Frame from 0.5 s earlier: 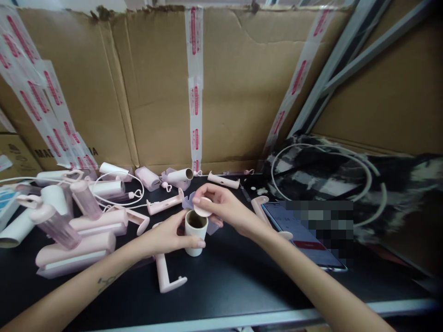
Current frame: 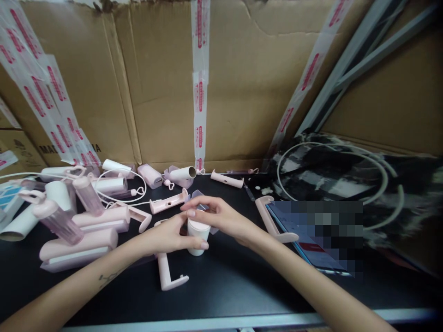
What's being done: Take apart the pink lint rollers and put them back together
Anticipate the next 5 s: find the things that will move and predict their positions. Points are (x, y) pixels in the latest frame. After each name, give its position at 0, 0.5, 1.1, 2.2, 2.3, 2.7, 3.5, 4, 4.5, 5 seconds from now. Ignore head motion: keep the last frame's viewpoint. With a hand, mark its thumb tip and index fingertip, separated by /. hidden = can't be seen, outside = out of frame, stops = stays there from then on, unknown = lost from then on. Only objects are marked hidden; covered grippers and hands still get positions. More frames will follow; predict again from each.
white lint roll: (198, 238) (193, 217) (216, 196) (205, 205) (201, 211) (207, 212) (190, 209) (193, 218) (197, 222) (195, 221)
round pink end cap: hidden hidden hidden hidden hidden hidden (213, 212) (214, 217) (216, 220) (213, 217)
round pink end cap: (199, 222) (183, 198) hidden hidden hidden hidden hidden hidden hidden hidden
pink roller frame with handle: (163, 267) (163, 267) (163, 267) (199, 232) (202, 231) (211, 239) (192, 227) (196, 239) (202, 244) (199, 243)
left hand: (206, 243)/(205, 219) (199, 216)/(195, 199) (186, 213)/(184, 200) (181, 202)/(189, 197) (185, 204)/(193, 199) (189, 225)/(200, 208) (181, 195)/(187, 194) (189, 202)/(193, 200) (191, 207)/(198, 213) (190, 206)/(197, 216)
right hand: (188, 212)/(183, 209) (204, 208)/(199, 182) (220, 192)/(216, 188) (211, 202)/(207, 195) (207, 206)/(203, 200) (212, 204)/(209, 203) (211, 198)/(216, 211) (209, 210)/(211, 219) (210, 210)/(215, 222) (207, 207)/(218, 222)

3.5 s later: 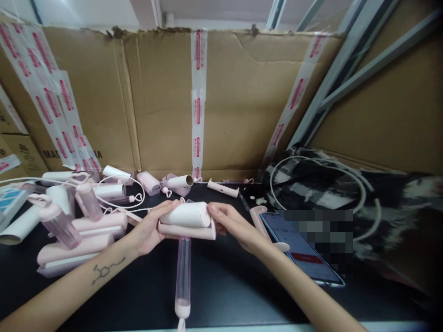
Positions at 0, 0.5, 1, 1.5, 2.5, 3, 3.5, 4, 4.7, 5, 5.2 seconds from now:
white lint roll: (186, 216) (188, 225) (192, 228) (191, 227) (190, 226) (191, 227) (195, 209) (213, 224) (199, 234) (198, 233) (194, 230)
pink roller frame with handle: (186, 232) (190, 243) (195, 248) (192, 248) (190, 245) (191, 246) (196, 226) (213, 211) (198, 221) (198, 222) (195, 218)
translucent purple roller cover: (195, 206) (195, 206) (195, 206) (195, 206) (195, 206) (195, 206) (195, 206) (195, 206) (198, 245) stops
left hand: (178, 202)/(184, 201) (185, 208)/(189, 207) (187, 214)/(193, 220) (186, 213)/(193, 223) (185, 212)/(188, 211) (184, 210)/(191, 207) (167, 189)/(193, 202) (192, 239)/(188, 205) (191, 248)/(180, 203) (189, 246)/(178, 204) (187, 244)/(173, 203)
right hand: (206, 205)/(210, 219) (203, 217)/(205, 226) (204, 217)/(208, 229) (201, 214)/(211, 228) (210, 207)/(216, 222) (196, 261)/(201, 214) (217, 216)/(205, 204) (218, 213)/(225, 212) (205, 227)/(200, 220) (204, 227)/(199, 217) (202, 221)/(197, 212)

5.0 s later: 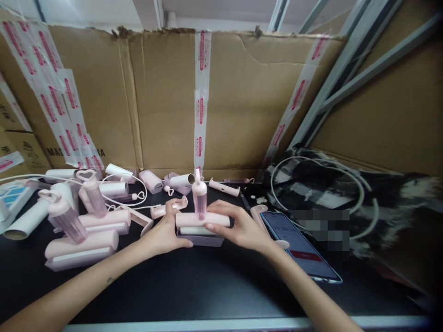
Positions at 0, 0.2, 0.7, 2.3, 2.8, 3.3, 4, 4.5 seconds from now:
white lint roll: (201, 231) (197, 227) (200, 235) hidden (13, 251) stops
pink roller frame with handle: (202, 219) (200, 216) (201, 222) hidden (10, 237) stops
translucent purple roller cover: (201, 240) (201, 239) (201, 242) hidden (14, 259) stops
pink roller bracket: (224, 188) (224, 188) (224, 188) (224, 188) (224, 188) (224, 188) (224, 188) (221, 202)
translucent handle with heart loop: (238, 180) (238, 180) (238, 180) (238, 180) (238, 180) (238, 180) (235, 173) (224, 193)
right hand: (207, 224)/(202, 215) (205, 218)/(199, 211) (207, 228)/(200, 218) (196, 228)/(190, 224) (196, 223)/(189, 216) (238, 183)/(240, 178) (228, 176)/(228, 172) (217, 197)/(220, 193)

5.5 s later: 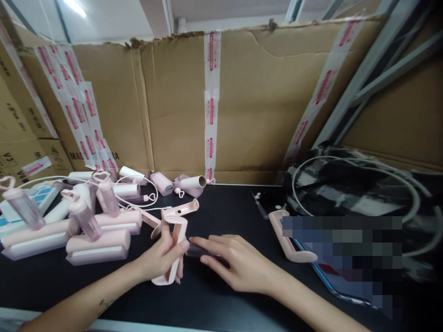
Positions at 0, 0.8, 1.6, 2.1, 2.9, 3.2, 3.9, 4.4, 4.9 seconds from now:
pink roller bracket: (174, 249) (172, 261) (175, 272) (198, 225) (195, 248) (194, 251) (186, 260) stops
translucent handle with heart loop: (206, 251) (212, 273) (204, 271) (227, 236) (162, 275) (161, 273) (158, 263) stops
white lint roll: (192, 183) (192, 183) (192, 183) (192, 183) (192, 183) (194, 183) (224, 227) (216, 237) (215, 238)
translucent purple roller cover: (192, 191) (192, 191) (192, 191) (192, 191) (192, 191) (193, 192) (221, 203) stops
left hand: (184, 233)/(181, 220) (181, 240)/(188, 244) (184, 239)/(190, 248) (167, 217)/(192, 227) (188, 256)/(185, 255) (181, 257)/(180, 242) (216, 238)/(210, 195) (223, 251)/(220, 225) (222, 251)/(220, 221)
right hand: (204, 254)/(190, 237) (199, 254)/(195, 282) (197, 271)/(187, 270) (216, 228)/(209, 233) (197, 191)/(199, 173) (195, 188)/(201, 168) (217, 216)/(225, 204) (231, 210)/(227, 206) (223, 218)/(211, 205)

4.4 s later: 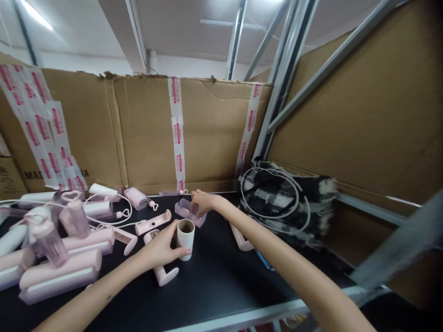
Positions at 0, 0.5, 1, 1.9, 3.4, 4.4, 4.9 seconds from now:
pink roller bracket: (159, 267) (159, 267) (159, 267) (159, 267) (159, 267) (159, 267) (183, 256)
translucent handle with heart loop: (133, 274) (133, 274) (133, 274) (133, 274) (133, 274) (133, 274) (158, 283)
white lint roll: (185, 240) (183, 240) (184, 240) (169, 230) (177, 244) (192, 231) (193, 239)
round pink end cap: hidden hidden hidden hidden (182, 229) (178, 213) (174, 228)
left hand: (190, 250)/(188, 229) (190, 250)/(188, 225) (188, 247)/(189, 223) (177, 213)/(177, 213) (178, 221)/(173, 208) (170, 226)/(165, 228) (174, 222)/(178, 224)
right hand: (198, 216)/(195, 212) (188, 220)/(179, 212) (185, 240)/(176, 219) (187, 261)/(174, 245) (177, 217)/(171, 214) (184, 221)/(176, 221) (184, 225)/(183, 235)

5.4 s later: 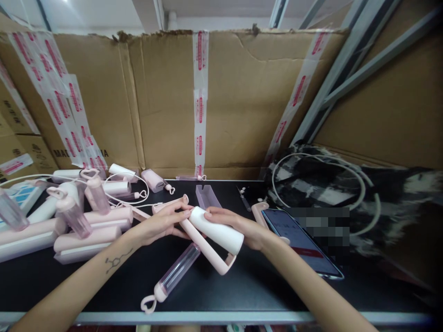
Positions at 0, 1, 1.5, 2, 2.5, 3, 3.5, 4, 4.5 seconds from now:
pink roller bracket: (205, 246) (188, 229) (192, 232) (195, 232) (191, 227) (192, 231) (219, 184) (215, 215) (216, 221)
translucent handle with heart loop: (176, 272) (187, 269) (188, 276) (192, 278) (190, 272) (190, 273) (254, 190) (233, 189) (236, 196)
white lint roll: (217, 231) (188, 213) (190, 216) (192, 217) (188, 213) (190, 216) (208, 184) (211, 227) (218, 234)
translucent purple roller cover: (208, 196) (208, 196) (208, 196) (208, 196) (208, 196) (208, 196) (208, 196) (212, 239) (213, 243)
left hand: (193, 212)/(193, 215) (184, 199)/(188, 201) (185, 207)/(189, 208) (187, 208)/(190, 210) (185, 203)/(189, 199) (185, 200)/(191, 199) (183, 199)/(198, 209) (204, 247)/(191, 202) (206, 250)/(200, 225)
right hand: (205, 214)/(206, 221) (204, 203)/(199, 217) (203, 202)/(209, 219) unknown

